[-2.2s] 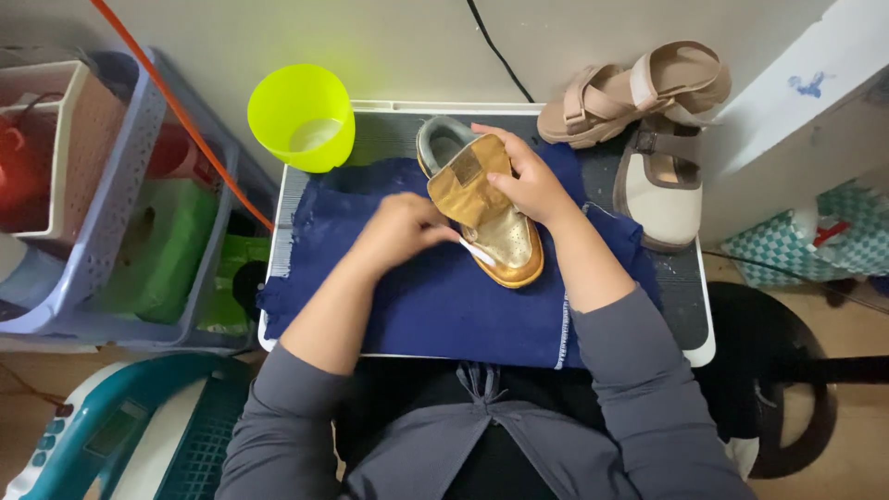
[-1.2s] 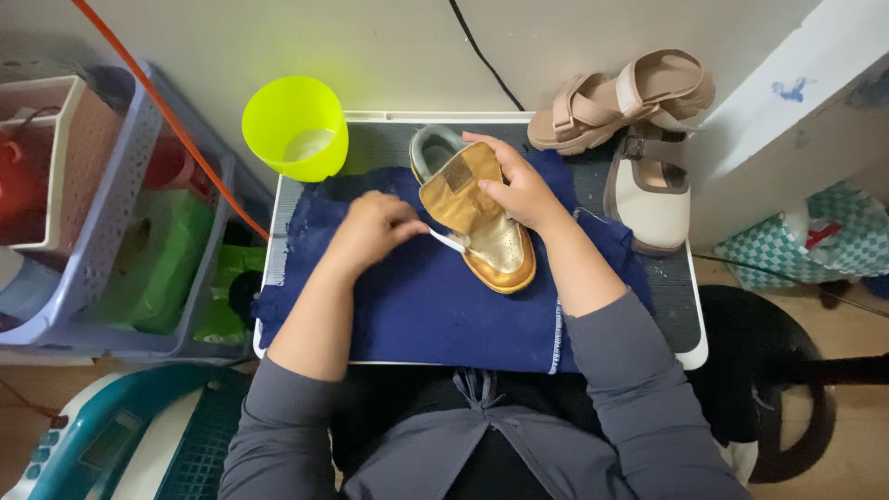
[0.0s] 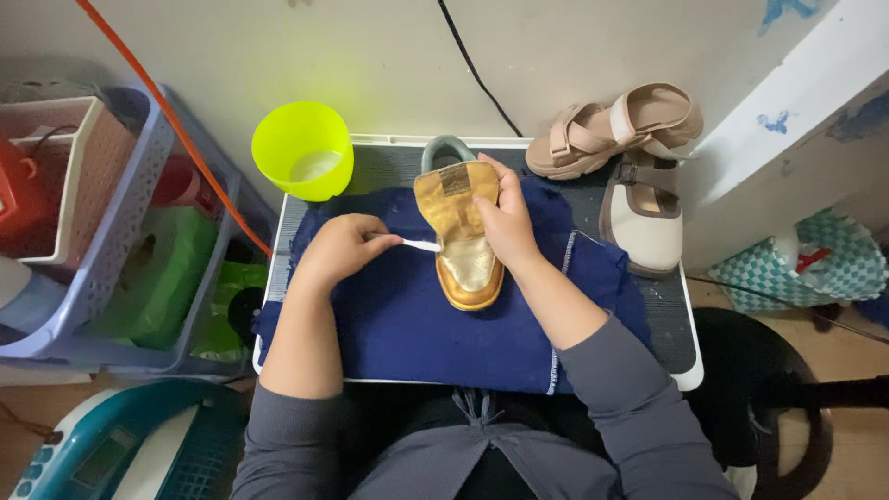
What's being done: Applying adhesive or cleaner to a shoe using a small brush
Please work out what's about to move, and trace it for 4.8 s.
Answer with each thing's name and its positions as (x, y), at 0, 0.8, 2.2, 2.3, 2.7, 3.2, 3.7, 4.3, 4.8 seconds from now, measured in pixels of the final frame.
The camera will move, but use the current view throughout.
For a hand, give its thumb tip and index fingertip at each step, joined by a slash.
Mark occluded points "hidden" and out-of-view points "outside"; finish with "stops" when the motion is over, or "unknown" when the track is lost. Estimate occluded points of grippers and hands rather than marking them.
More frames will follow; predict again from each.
white toothbrush: (403, 242) (418, 241) (408, 236) (412, 236) (412, 250) (438, 260) (463, 261) (422, 245) (418, 259)
left hand: (399, 241)/(390, 242) (419, 243)/(402, 238) (405, 238)/(382, 228) (409, 240)/(385, 231) (409, 250)/(385, 243) (431, 261)/(412, 252) (459, 257)/(441, 261) (415, 243)/(393, 239) (413, 258)/(394, 249)
right hand: (477, 198)/(484, 158) (473, 201)/(485, 177) stops

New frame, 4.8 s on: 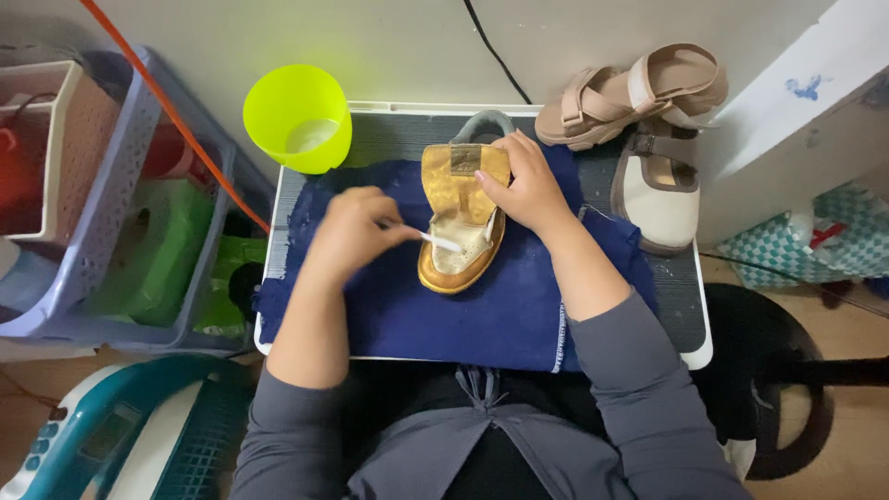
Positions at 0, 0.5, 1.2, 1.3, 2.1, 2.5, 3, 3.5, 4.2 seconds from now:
white toothbrush: (421, 235) (425, 262) (409, 264) (421, 277) (412, 244) (418, 245) (418, 227) (416, 223) (432, 225)
left hand: (416, 234)/(396, 224) (424, 262)/(413, 251) (405, 262)/(398, 249) (419, 275)/(411, 260) (407, 244)/(395, 231) (416, 246)/(403, 233) (415, 229)/(389, 220) (412, 227)/(377, 221) (425, 229)/(391, 223)

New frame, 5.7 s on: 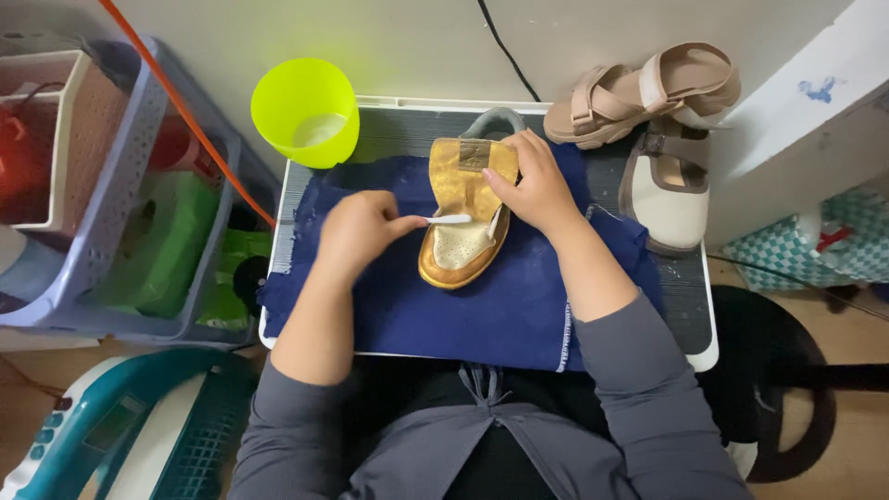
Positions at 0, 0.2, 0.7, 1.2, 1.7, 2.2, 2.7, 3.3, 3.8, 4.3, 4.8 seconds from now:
white toothbrush: (429, 221) (446, 225) (397, 200) (306, 116) (288, 79) (296, 136) (417, 178) (426, 200) (405, 166) (446, 186) (433, 179)
left hand: (424, 228)/(391, 227) (445, 229)/(414, 235) (388, 213)/(381, 200) (283, 114)/(279, 111) (274, 95)/(267, 91) (283, 159)/(278, 161) (412, 181)/(393, 168) (426, 202)/(410, 192) (403, 173)/(389, 173) (441, 189)/(424, 189) (426, 184)/(409, 180)
right hand: (484, 175)/(501, 148) (483, 175)/(499, 150) (484, 174)/(499, 148) (479, 176)/(496, 148) (480, 174)/(497, 146) (481, 175)/(496, 149) (481, 176)/(497, 149) (481, 177)/(498, 149) (482, 175)/(497, 148) (512, 153)/(497, 143) (508, 148)/(493, 150)

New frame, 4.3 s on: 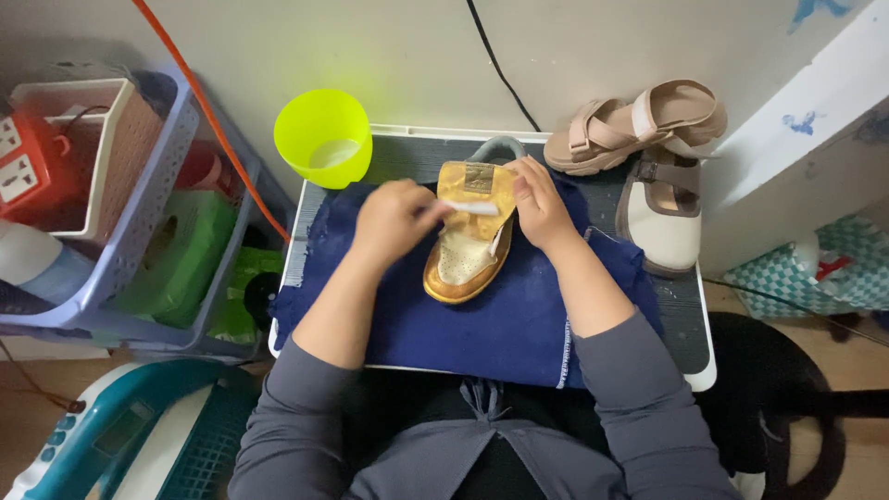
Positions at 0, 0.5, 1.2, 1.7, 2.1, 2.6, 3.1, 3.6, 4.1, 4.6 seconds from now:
gold and tan sneaker: (472, 222) (471, 221) (492, 233) stops
white toothbrush: (453, 206) (441, 199) (433, 210) (434, 229) (437, 225) (426, 197) (467, 213) (465, 207) (440, 187) (465, 203)
left hand: (449, 208)/(433, 208) (435, 203)/(419, 199) (432, 211)/(416, 214) (433, 232)/(427, 232) (438, 229)/(432, 227) (428, 201)/(419, 205) (459, 215)/(454, 202) (451, 210)/(442, 205) (430, 193)/(420, 192) (456, 209)/(442, 207)
right hand: (515, 175)/(501, 167) (512, 172)/(498, 173) (528, 175)/(515, 175) (527, 180)/(513, 184) (522, 181)/(510, 188) (525, 178)/(512, 185) (522, 179)/(513, 193) (520, 178)/(509, 193) (519, 178)/(500, 177) (527, 170)/(497, 174)

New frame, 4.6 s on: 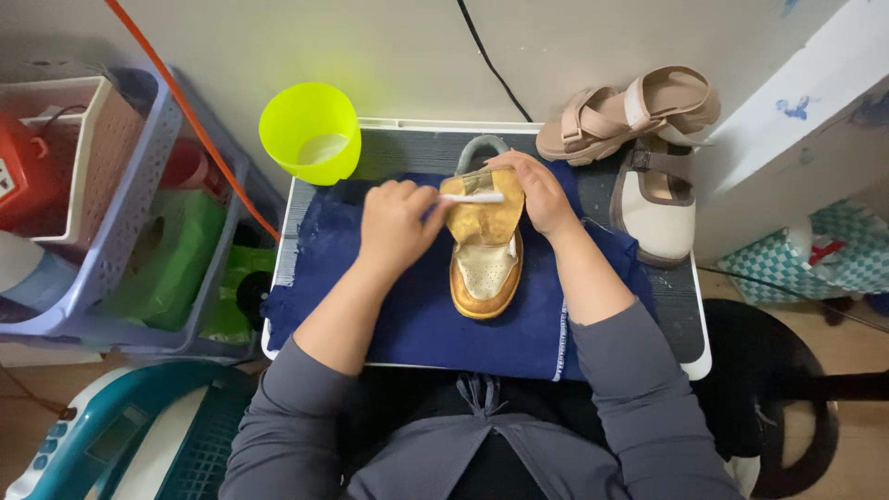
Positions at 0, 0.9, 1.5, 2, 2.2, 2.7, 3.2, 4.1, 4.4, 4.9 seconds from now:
white toothbrush: (457, 199) (437, 186) (448, 205) (440, 179) (467, 206) (483, 199) (475, 186) (485, 200) (473, 197) (473, 208)
left hand: (447, 205)/(434, 203) (428, 194)/(415, 196) (445, 211)/(427, 213) (431, 190)/(411, 192) (458, 213)/(438, 205) (480, 200)/(452, 190) (469, 189)/(434, 192) (484, 201)/(453, 200) (472, 202)/(442, 199) (473, 210)/(445, 201)
right hand: (519, 163)/(489, 168) (527, 159)/(489, 167) (526, 159)/(489, 167) (530, 158)/(488, 166) (536, 159)/(488, 168) (539, 157)/(487, 168) (541, 158)/(486, 169) (551, 161)/(485, 174) (548, 159)/(486, 173) (502, 170)/(499, 175)

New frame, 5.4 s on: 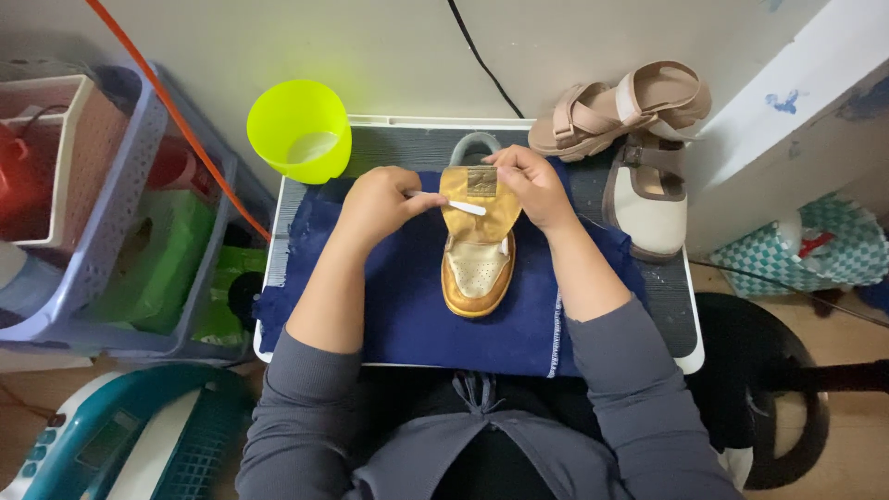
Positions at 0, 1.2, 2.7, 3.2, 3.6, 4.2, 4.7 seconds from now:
white toothbrush: (444, 201) (426, 221) (442, 190) (423, 175) (425, 180) (420, 186) (424, 201)
left hand: (442, 202)/(417, 200) (424, 218)/(400, 219) (441, 191)/(411, 203) (421, 177)/(397, 190) (425, 185)/(404, 198) (422, 187)/(403, 197) (426, 199)/(409, 209)
right hand: (498, 170)/(506, 182) (489, 177)/(490, 174) stops

